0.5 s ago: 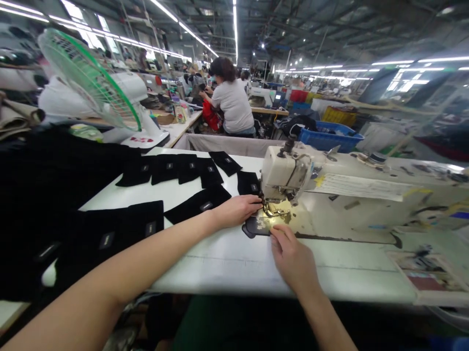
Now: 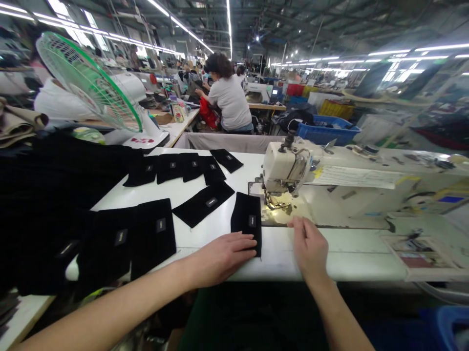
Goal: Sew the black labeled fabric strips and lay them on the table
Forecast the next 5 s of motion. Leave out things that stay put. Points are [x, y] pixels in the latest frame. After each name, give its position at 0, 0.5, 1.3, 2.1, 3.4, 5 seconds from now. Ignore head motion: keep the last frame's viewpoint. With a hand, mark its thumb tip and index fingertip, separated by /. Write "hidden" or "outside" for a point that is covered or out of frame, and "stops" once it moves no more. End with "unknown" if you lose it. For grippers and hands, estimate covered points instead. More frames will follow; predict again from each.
black labeled fabric strip: [247, 221] [229, 240] [183, 204] [69, 260] outside outside
black labeled fabric strip: [227, 160] [227, 160] [227, 160] [227, 160] [217, 159] [192, 186]
left hand: [242, 263]/[260, 258] [234, 286]/[239, 278] [189, 225]/[189, 227] [118, 291]/[125, 285] [123, 205]/[125, 202] [164, 201]/[167, 199]
right hand: [297, 219]/[289, 227] [240, 208]/[239, 207] [225, 183]/[227, 178] [124, 210]/[128, 202] [208, 164]/[213, 160] [186, 167]/[191, 163]

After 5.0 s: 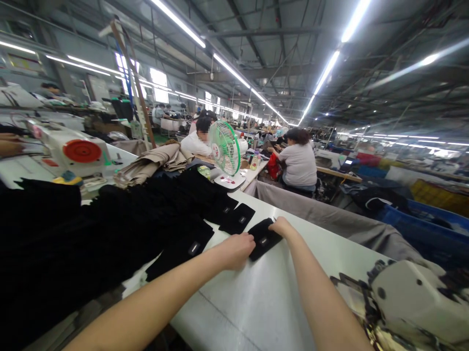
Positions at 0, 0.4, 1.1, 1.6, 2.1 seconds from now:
black labeled fabric strip: [262, 239] [244, 215] [222, 212] [222, 197] [179, 267]
left hand: [247, 253]/[249, 252] [234, 235]/[237, 232] [213, 222]/[213, 221] [215, 208]/[216, 193] [162, 276]/[160, 263]
right hand: [267, 219]/[270, 216] [247, 207]/[250, 203] [224, 196]/[227, 194] [226, 191]/[231, 189] [187, 236]/[192, 234]

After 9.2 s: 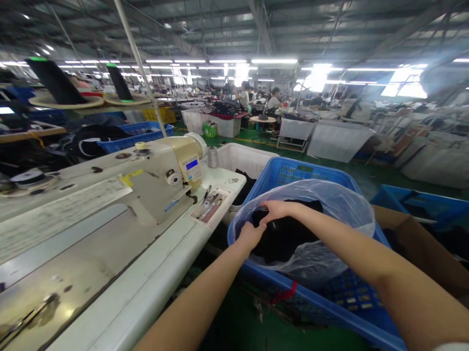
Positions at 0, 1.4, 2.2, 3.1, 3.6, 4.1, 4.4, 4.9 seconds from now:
stack of black fabric strips: [299, 229] [310, 236] [301, 234] [310, 205] [161, 291] [129, 254] [121, 259] [63, 318]
left hand: [265, 229]/[257, 224] [312, 226]/[323, 223] unknown
right hand: [259, 215]/[258, 210] [339, 261]/[334, 257] [323, 233]/[310, 223] [338, 211]/[329, 198] [190, 325]/[170, 320] [138, 282]/[127, 273] [104, 282]/[105, 282] outside/[5, 308]

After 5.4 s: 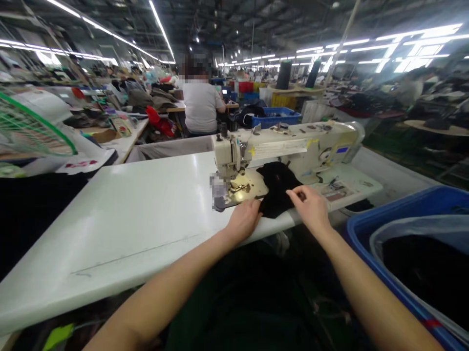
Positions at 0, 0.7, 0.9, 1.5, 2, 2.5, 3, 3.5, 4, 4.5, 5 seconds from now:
black labeled fabric strip: hidden [253, 204] [249, 221] [242, 226] [220, 226] [221, 222] [221, 220] [223, 215] [224, 215] [223, 213] [222, 207]
black labeled fabric strip: hidden [281, 271] [325, 222] hidden hidden hidden hidden hidden hidden hidden hidden
left hand: [259, 209]/[261, 204] [254, 203]/[249, 201] [253, 217]/[253, 209] [231, 218]/[232, 220] [211, 197]/[213, 200] [226, 194]/[228, 193] [223, 197]/[226, 196] [224, 193]/[228, 191] [223, 193]/[228, 190] [222, 192]/[227, 189] [231, 240]/[242, 233]
right hand: [287, 191]/[291, 197] [283, 253]/[286, 258] [322, 212]/[322, 210] [254, 215]/[257, 221] [245, 234]/[243, 235] [239, 241]/[234, 237] [247, 236]/[233, 233] [245, 230]/[237, 228] [246, 231]/[238, 230] [244, 228]/[236, 229] [251, 236]/[237, 230]

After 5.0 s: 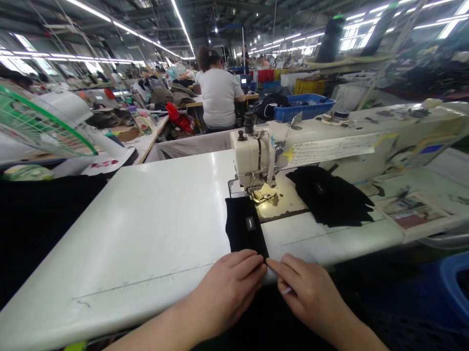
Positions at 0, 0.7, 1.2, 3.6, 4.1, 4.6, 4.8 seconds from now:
black labeled fabric strip: [245, 229] [244, 219] [241, 208] [229, 186] [228, 182] [223, 185] [222, 182]
black labeled fabric strip: hidden hidden hidden hidden hidden [324, 215] [283, 229]
left hand: [260, 286]/[274, 275] [257, 268]/[270, 258] [257, 250]/[266, 242] [245, 205]/[252, 201] [243, 207]/[246, 196] [236, 195]/[239, 194] [238, 192]/[228, 177]
right hand: [287, 278]/[266, 265] [278, 258]/[264, 256] [273, 241]/[262, 241] unknown

